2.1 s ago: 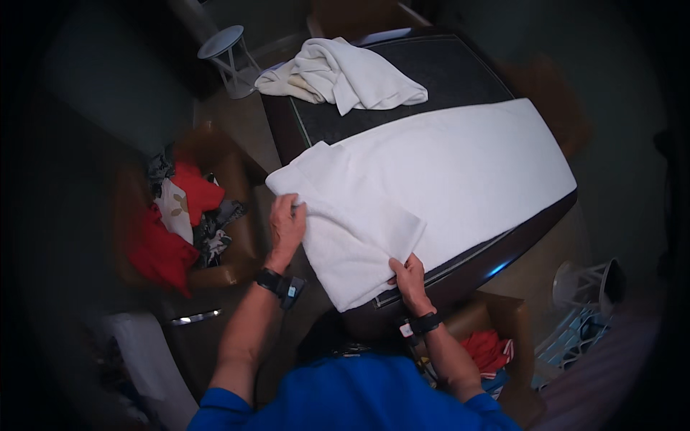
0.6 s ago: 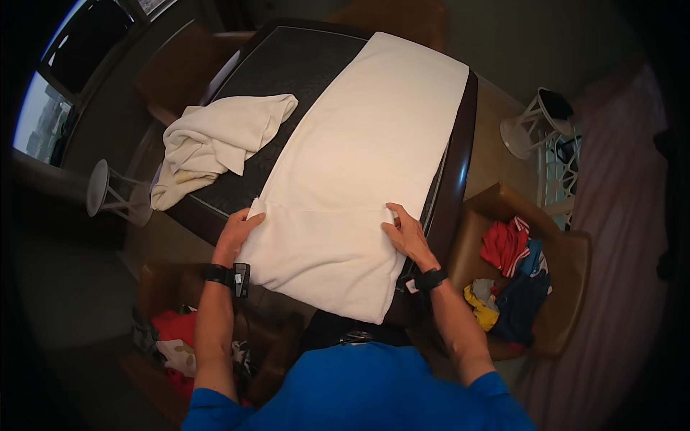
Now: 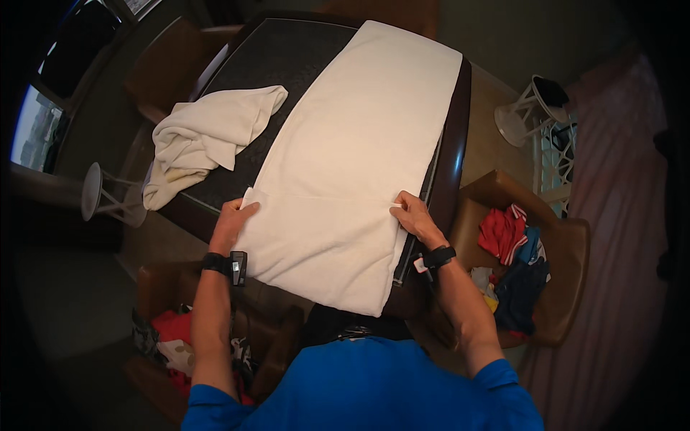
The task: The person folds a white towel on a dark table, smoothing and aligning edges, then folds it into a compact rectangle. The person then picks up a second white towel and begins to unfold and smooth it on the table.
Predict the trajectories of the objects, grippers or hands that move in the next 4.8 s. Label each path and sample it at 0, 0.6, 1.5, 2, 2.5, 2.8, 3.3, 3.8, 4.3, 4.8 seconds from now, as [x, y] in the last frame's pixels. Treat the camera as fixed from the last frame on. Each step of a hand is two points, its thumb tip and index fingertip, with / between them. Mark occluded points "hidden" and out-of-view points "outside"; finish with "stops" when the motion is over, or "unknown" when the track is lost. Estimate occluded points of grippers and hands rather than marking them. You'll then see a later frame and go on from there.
white bath towel: [350, 162] [358, 158] [373, 139] [359, 140] [358, 128] [358, 129] [351, 158] [373, 118] [377, 103] [402, 54]
left hand: [254, 205]/[257, 208] [275, 174]/[277, 174] [305, 179]/[291, 164] [365, 215]/[350, 204] [421, 193]/[402, 178] [411, 194]/[401, 186] [408, 204]/[405, 203] [434, 152]/[429, 147] [447, 95]/[444, 98] [461, 76]/[455, 76]
right hand: [392, 209]/[397, 210] [406, 197]/[407, 197] [408, 178]/[411, 178] [410, 168]/[411, 163] [365, 165]/[361, 162] [355, 172]/[353, 172] [311, 161]/[304, 165] [334, 124]/[324, 132] [381, 68]/[371, 75] [337, 10]/[325, 23]

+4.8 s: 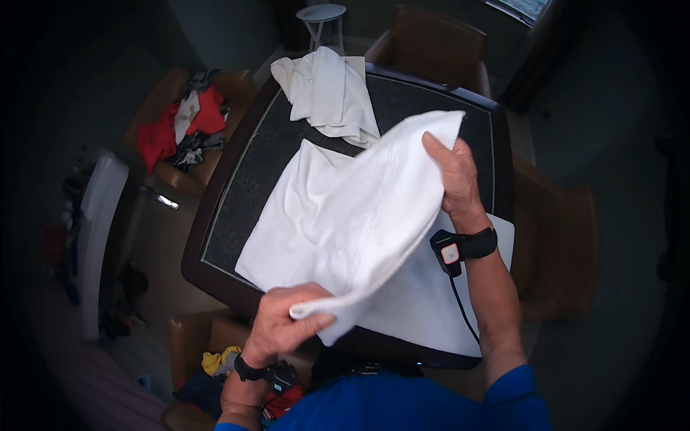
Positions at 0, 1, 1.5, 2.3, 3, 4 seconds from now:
white bath towel: [361, 232] [433, 265] [450, 271] [458, 273] [485, 275] [448, 269]
left hand: [336, 316]/[340, 309] [476, 339]/[475, 335] [494, 336]/[494, 332] [481, 349]/[488, 338] [517, 328]/[521, 326] [491, 360]/[488, 356]
right hand: [430, 141]/[416, 138] [499, 243]/[492, 240] [500, 239]/[495, 235] [487, 301]/[483, 301] [492, 328]/[493, 322] [497, 329]/[491, 329]

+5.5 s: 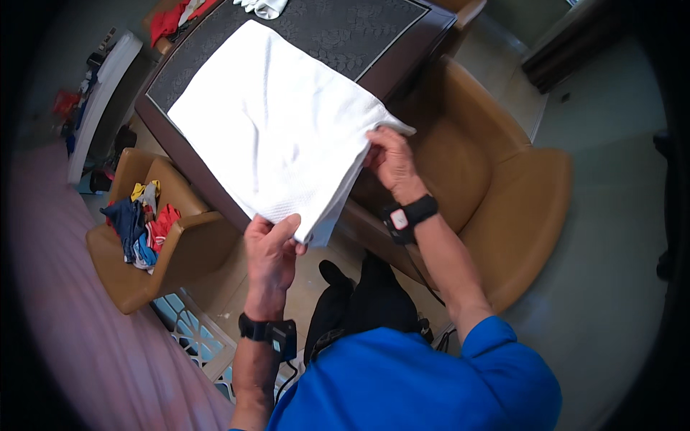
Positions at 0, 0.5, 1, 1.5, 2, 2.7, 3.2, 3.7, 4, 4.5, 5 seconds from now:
white bath towel: [280, 129] [284, 133] [283, 135] [282, 137] [293, 140] [279, 133] [296, 147] [288, 139] [294, 130] [280, 135] [88, 21]
left hand: [296, 216]/[294, 205] [316, 247]/[314, 246] [318, 255]/[316, 253] [324, 262]/[323, 260] [336, 275]/[334, 268] [318, 247]/[315, 244] [331, 262]/[330, 252] [320, 254]/[321, 242] [287, 257]/[259, 227] [299, 244]/[302, 237] unknown
right hand: [373, 135]/[370, 138] [360, 176]/[357, 177] [356, 169]/[347, 168] [370, 171]/[374, 170] [385, 159]/[378, 151] [369, 150]/[358, 146] [415, 168]/[413, 152] [436, 139]/[429, 119] [450, 109]/[437, 85] [419, 143]/[412, 130] unknown

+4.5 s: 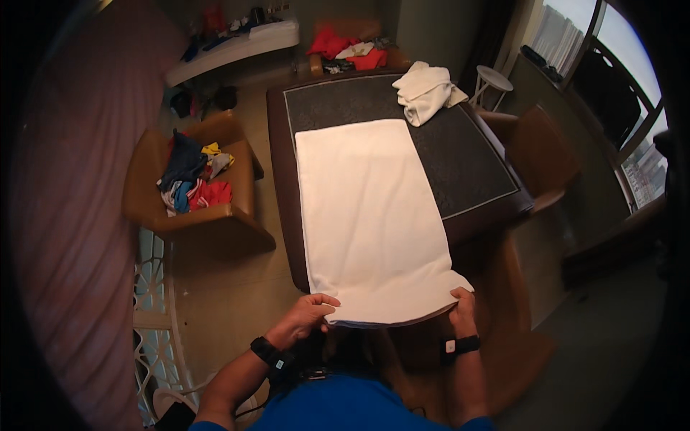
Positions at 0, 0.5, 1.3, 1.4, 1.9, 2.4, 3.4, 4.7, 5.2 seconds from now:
white bath towel: [372, 221] [389, 55] [369, 202] [372, 201] [364, 187] [360, 179] [356, 184] [350, 186] [347, 186]
left hand: [334, 303]/[338, 300] [230, 46]/[248, 31] [352, 296]/[359, 294] [357, 300]/[363, 294] [338, 259]/[346, 250] [319, 229]/[320, 222] [311, 189]/[314, 189] [307, 177]/[307, 166] [304, 181]/[307, 173]
right hand: [454, 288]/[454, 276] [517, 66]/[514, 53] [461, 253]/[463, 243] [460, 258]/[461, 250] [455, 200]/[465, 190] [435, 212]/[444, 211] [394, 156]/[405, 165] [412, 177]/[423, 184] [424, 187]/[433, 196]

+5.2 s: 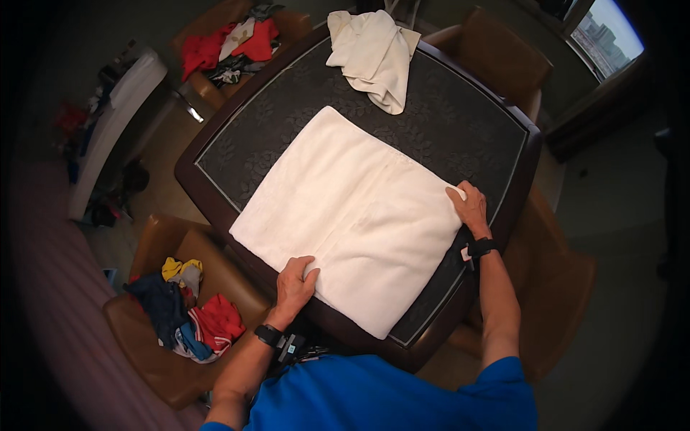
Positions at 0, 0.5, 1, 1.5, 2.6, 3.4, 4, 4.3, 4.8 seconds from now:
white bath towel: [347, 221] [349, 219] [352, 214] [352, 214] [397, 205] [385, 230] [379, 235] [382, 237] [386, 237]
left hand: [317, 272]/[311, 259] [330, 281]/[329, 265] [365, 313]/[378, 288] [310, 270]/[306, 252] [350, 231]/[358, 213] [370, 312]/[389, 285] [365, 315]/[376, 294] [328, 266]/[322, 232] [336, 261]/[330, 235]
right hand: [448, 190]/[458, 192] [446, 193]/[455, 179] [391, 221]/[397, 199] [364, 242]/[369, 219] [384, 220]/[373, 215] [417, 253]/[417, 250] [412, 247]/[418, 247] [419, 249]/[450, 243] [421, 242]/[423, 232]

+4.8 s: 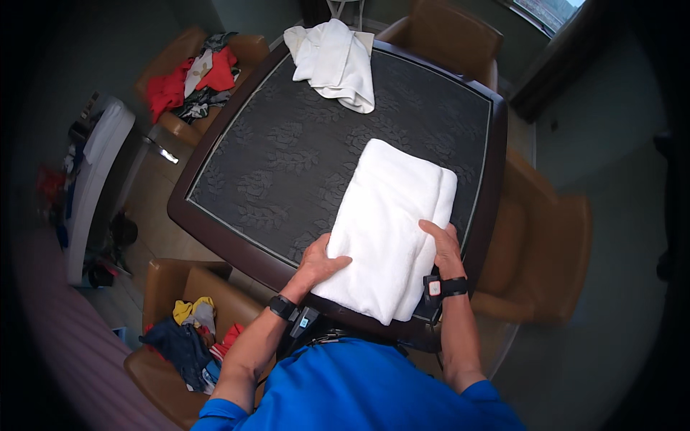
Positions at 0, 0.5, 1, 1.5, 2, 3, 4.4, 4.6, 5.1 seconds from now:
white bath towel: [386, 228] [360, 225] [320, 197] [318, 194] [292, 190] [296, 209] [244, 189] [221, 176] [162, 156]
left hand: [347, 259]/[335, 238] [311, 261]/[312, 224] [257, 191]/[265, 183] [241, 224]/[242, 200] [207, 181]/[210, 169] [222, 191]/[224, 187] [187, 171]/[197, 179] [171, 164]/[176, 173] [124, 162]/[129, 164]
right hand: [421, 221]/[420, 213] [367, 204]/[375, 200] [296, 151]/[304, 149] [365, 133]/[379, 132] [347, 132]/[352, 141] [335, 202]/[348, 207] [216, 160]/[235, 163] [206, 142]/[222, 141] [151, 118]/[161, 119]

